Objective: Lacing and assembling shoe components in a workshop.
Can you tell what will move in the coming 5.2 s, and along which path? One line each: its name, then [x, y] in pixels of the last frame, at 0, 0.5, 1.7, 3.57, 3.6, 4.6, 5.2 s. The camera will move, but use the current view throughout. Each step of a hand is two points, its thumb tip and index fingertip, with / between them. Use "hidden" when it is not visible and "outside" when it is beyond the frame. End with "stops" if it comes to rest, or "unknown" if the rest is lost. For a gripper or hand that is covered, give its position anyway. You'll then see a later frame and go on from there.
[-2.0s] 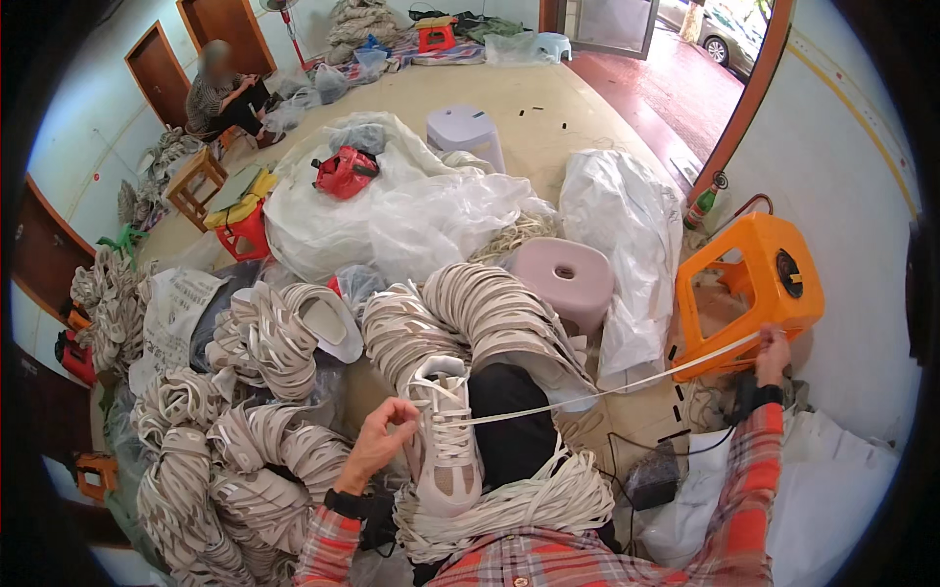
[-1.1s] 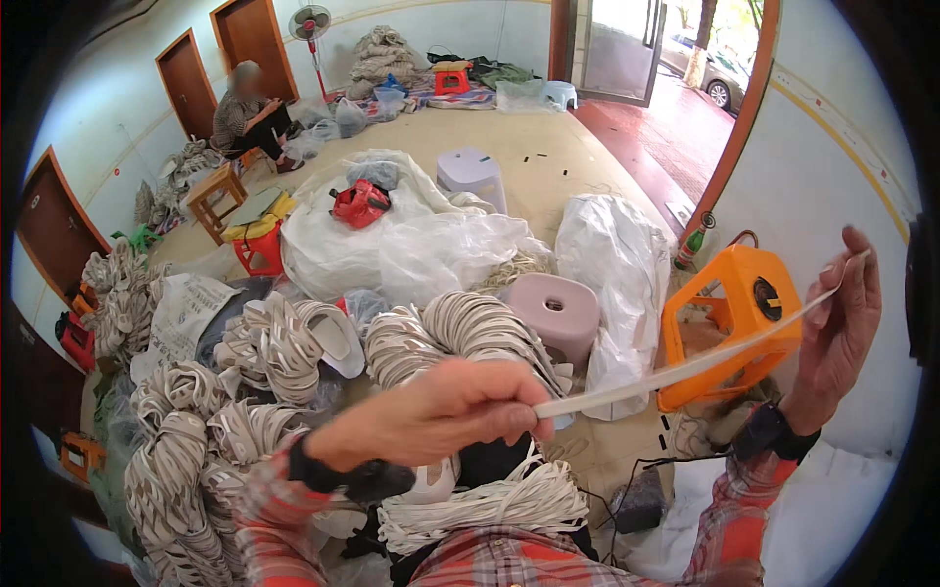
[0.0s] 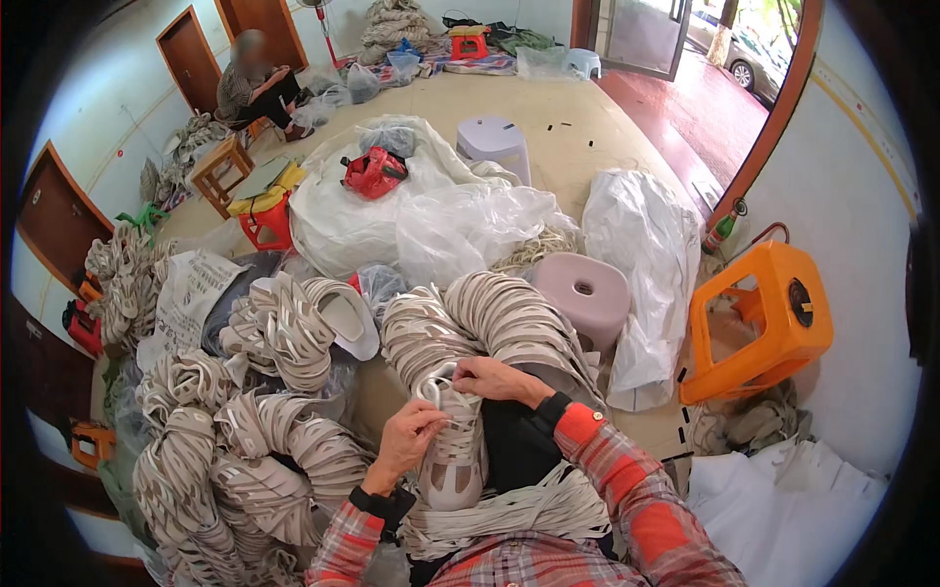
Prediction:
flat cream shoelace: [446, 417] [448, 420] [447, 418] [441, 417] [441, 417] [458, 424] [529, 417]
left hand: [445, 424]/[443, 420] [439, 428]/[436, 424] [439, 425]/[434, 424] [443, 421]/[439, 417] [444, 421]/[440, 416] [416, 462]/[416, 452] [420, 415]/[436, 412]
right hand: [456, 386]/[459, 380] [458, 417]/[459, 406] [457, 416]/[459, 409] [458, 427]/[447, 413] [457, 428]/[447, 414] [485, 420]/[500, 429] [672, 398]/[677, 404]

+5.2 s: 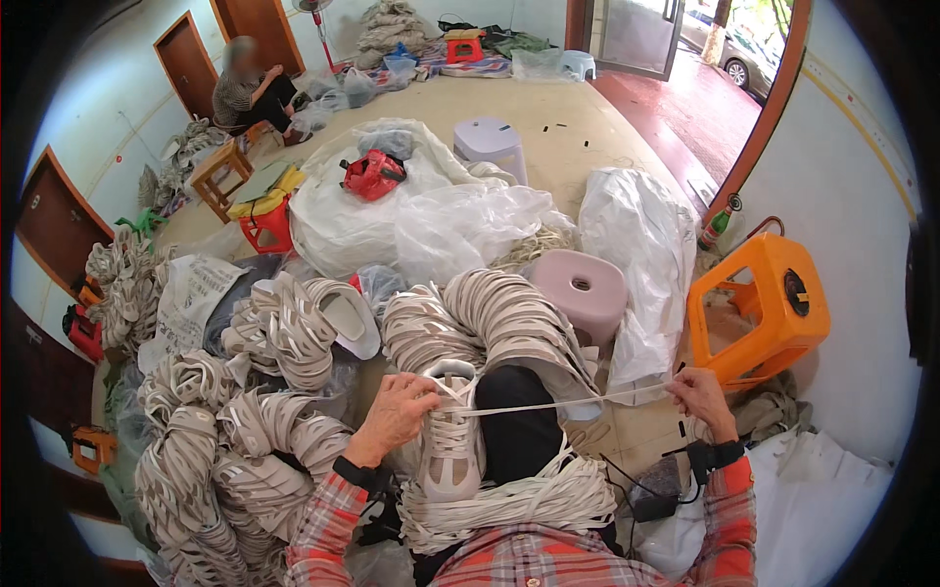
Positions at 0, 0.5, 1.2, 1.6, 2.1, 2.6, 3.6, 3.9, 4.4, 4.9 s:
flat cream shoelace: [529, 408] [457, 406] [454, 407] [455, 406] [460, 411] [545, 404] [570, 441] [467, 414] stops
left hand: [420, 408]/[436, 404] [443, 422]/[442, 417] [440, 419]/[441, 414] [442, 417]/[437, 420] [418, 412]/[426, 404] [459, 412]/[467, 393] [511, 509]/[521, 503] [452, 416]/[451, 411] [451, 411]/[448, 403] [457, 405]/[462, 413]
right hand: [669, 389]/[675, 395] [476, 416]/[470, 406] [465, 416]/[467, 410] [464, 410]/[473, 414] [479, 407]/[485, 407] [635, 389]/[631, 386] [567, 354]/[561, 345] [479, 417]/[480, 416] stops

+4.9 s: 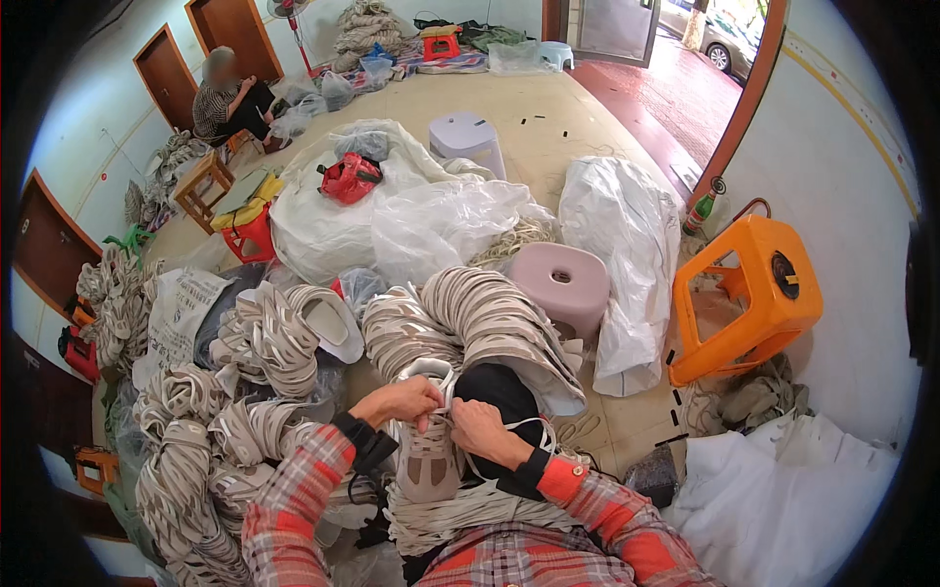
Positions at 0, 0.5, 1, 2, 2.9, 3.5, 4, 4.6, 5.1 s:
flat cream shoelace: [445, 412] [451, 410] [432, 405] [352, 444] [410, 416] [406, 404] [428, 390] [434, 386] [502, 371]
left hand: [436, 406]/[442, 414] [435, 416]/[436, 411] [393, 377]/[401, 391] [288, 348]/[291, 337] [404, 409]/[404, 422] [308, 399]/[311, 380] [341, 410]/[344, 394] [405, 461]/[407, 457] [396, 427]/[407, 409]
right hand: [458, 422]/[460, 417] [459, 416]/[461, 413] [460, 435]/[470, 429] [401, 495]/[393, 487] [417, 408]/[415, 403] [494, 352]/[489, 358] [538, 320]/[525, 314] [503, 317]/[496, 317] [667, 295]/[663, 294]

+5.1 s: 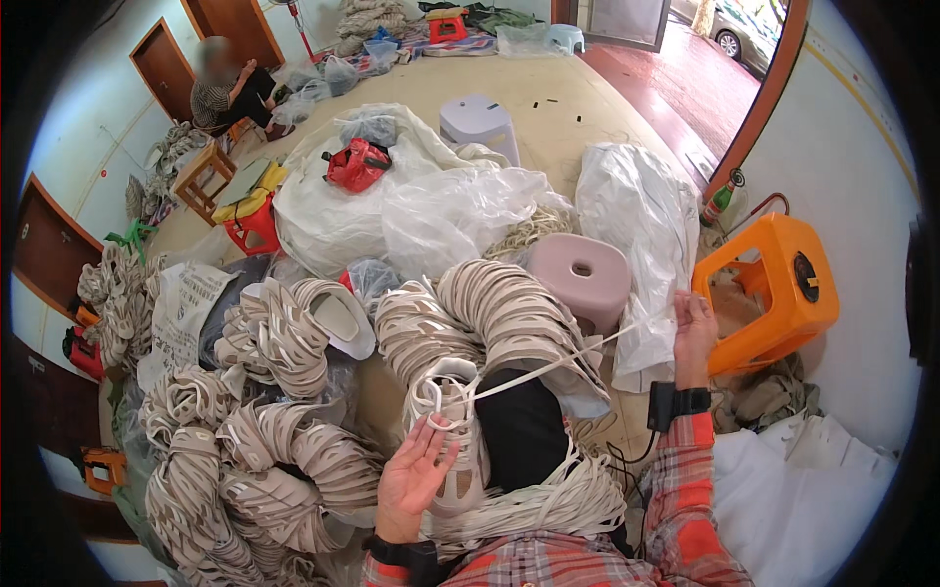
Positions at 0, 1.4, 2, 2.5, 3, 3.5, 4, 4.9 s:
flat cream shoelace: [529, 376] [582, 407] [584, 431] [564, 467] [476, 417] [471, 412] [462, 410] [460, 406]
left hand: [418, 439]/[428, 418] [515, 428]/[515, 428] [522, 465]/[527, 458] [441, 382]/[447, 373] [432, 388]/[436, 378] [431, 394]/[429, 392] [433, 403]/[434, 396] [442, 385]/[437, 390]
right hand: [695, 295]/[692, 294] [667, 357]/[670, 344] [650, 399]/[651, 388] [711, 469]/[695, 466] [486, 407]/[484, 400] [486, 414]/[487, 404] [481, 410]/[483, 405] [484, 424]/[489, 419]

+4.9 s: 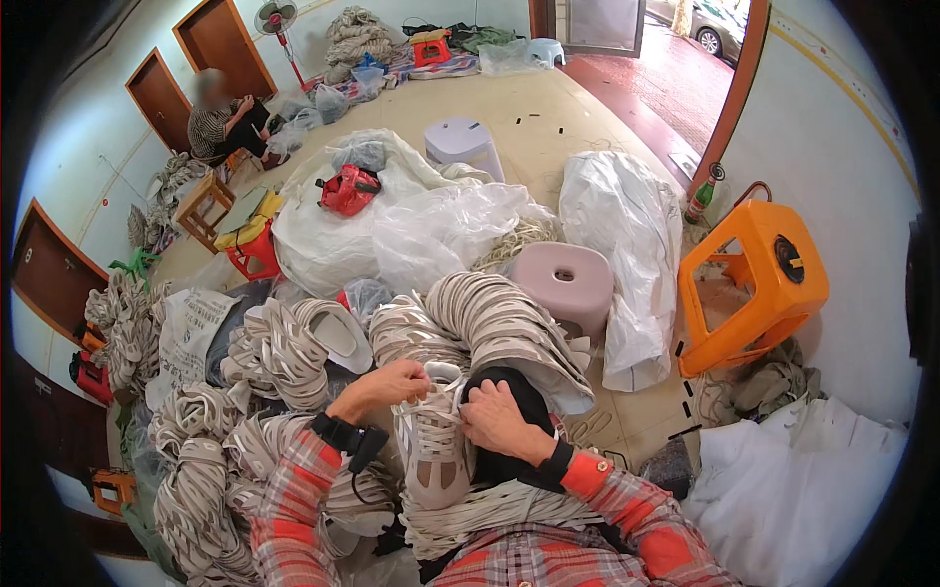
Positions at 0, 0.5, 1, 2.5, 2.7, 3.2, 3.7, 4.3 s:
beige sneaker upper: [436, 440] [437, 444] [431, 443] [432, 439] [435, 439] [439, 439] [422, 456] [441, 437]
flat cream shoelace: [445, 406] [449, 401] [437, 413] [397, 402] [421, 408] [461, 405] [440, 423] [478, 408]
left hand: [427, 386]/[422, 392] [421, 379]/[428, 388] [374, 372]/[382, 378] [303, 392]/[302, 391] [386, 400]/[391, 397] [456, 381]/[448, 379] [415, 358]/[430, 364] [429, 370]/[435, 377]
right hand: [469, 423]/[474, 419] [472, 400]/[480, 404] [489, 450]/[495, 447] [468, 413]/[479, 411] [455, 413]/[464, 407] [467, 347]/[461, 345] [430, 359]/[429, 358] [553, 355]/[554, 322]

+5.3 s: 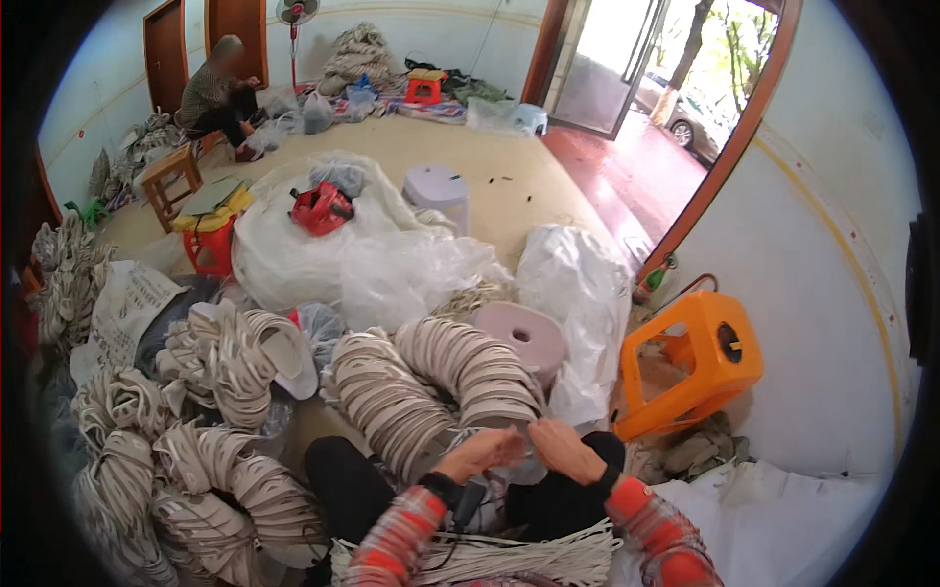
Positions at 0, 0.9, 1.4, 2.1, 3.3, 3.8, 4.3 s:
curved stack of beige shoe uppers: [389, 401] [383, 340] [456, 339] [484, 415] [434, 398] [427, 376] [386, 377]
curved stack of beige shoe uppers: [477, 370] [505, 386] stops
left hand: [500, 419]/[507, 425] [343, 341]/[363, 354] [375, 346]/[400, 344] [396, 354]/[357, 354] [425, 404]/[431, 376] [425, 378]/[428, 366] [416, 377]/[427, 373]
right hand: [529, 447]/[531, 441] [455, 453]/[452, 443] [461, 434]/[444, 437] [475, 427]/[481, 424] [493, 338]/[462, 341] [470, 344]/[453, 334] [444, 370]/[412, 371]

